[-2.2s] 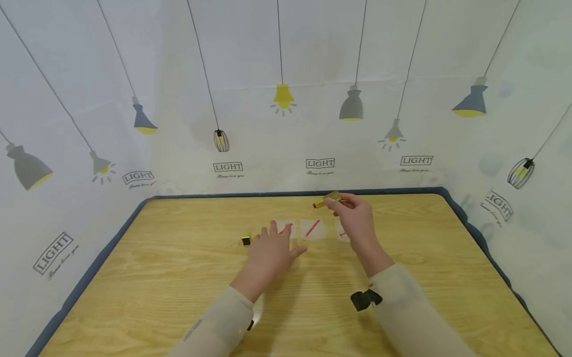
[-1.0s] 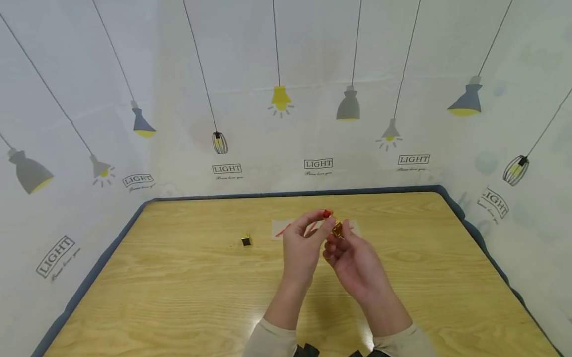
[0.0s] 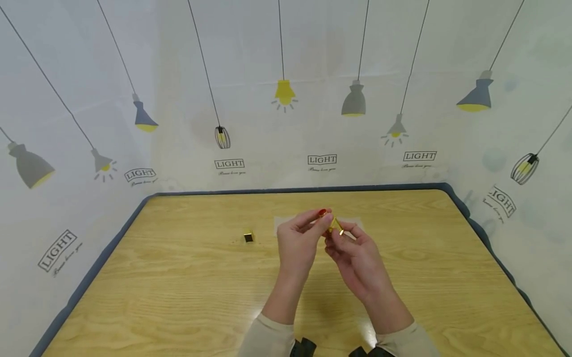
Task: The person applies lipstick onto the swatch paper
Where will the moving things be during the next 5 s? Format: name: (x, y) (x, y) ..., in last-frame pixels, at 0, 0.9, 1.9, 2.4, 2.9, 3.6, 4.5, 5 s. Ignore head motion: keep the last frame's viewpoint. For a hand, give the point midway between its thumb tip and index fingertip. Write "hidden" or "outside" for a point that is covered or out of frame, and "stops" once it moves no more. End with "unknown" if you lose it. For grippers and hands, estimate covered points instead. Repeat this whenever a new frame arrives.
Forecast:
gold lipstick tube: (333, 225) (338, 229) (359, 214) (359, 216) (359, 216) (346, 209) (326, 212) (328, 211)
black and gold lipstick cap: (248, 236) (248, 236) (248, 233) (248, 232) (254, 227) (278, 207) (302, 206) (305, 211)
left hand: (328, 210) (331, 212) (256, 220) (254, 230) (258, 224) (274, 206) (299, 205) (301, 209)
right hand: (330, 224) (332, 228) (354, 216) (354, 218) (355, 218) (346, 210) (325, 212) (328, 212)

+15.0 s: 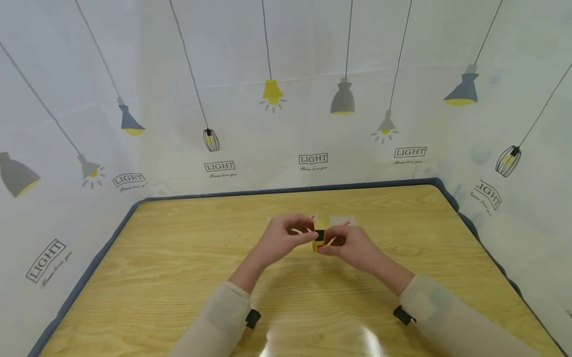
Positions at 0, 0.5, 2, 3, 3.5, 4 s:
gold lipstick tube: (318, 245) (336, 245) (349, 227) (364, 230) stops
black and gold lipstick cap: (320, 233) (336, 233) (346, 218) (359, 221) (363, 221) (368, 222)
left hand: (317, 227) (332, 228) (342, 214) (353, 217) (356, 217) (360, 218)
right hand: (318, 244) (336, 243) (348, 223) (361, 225) (362, 227) (364, 231)

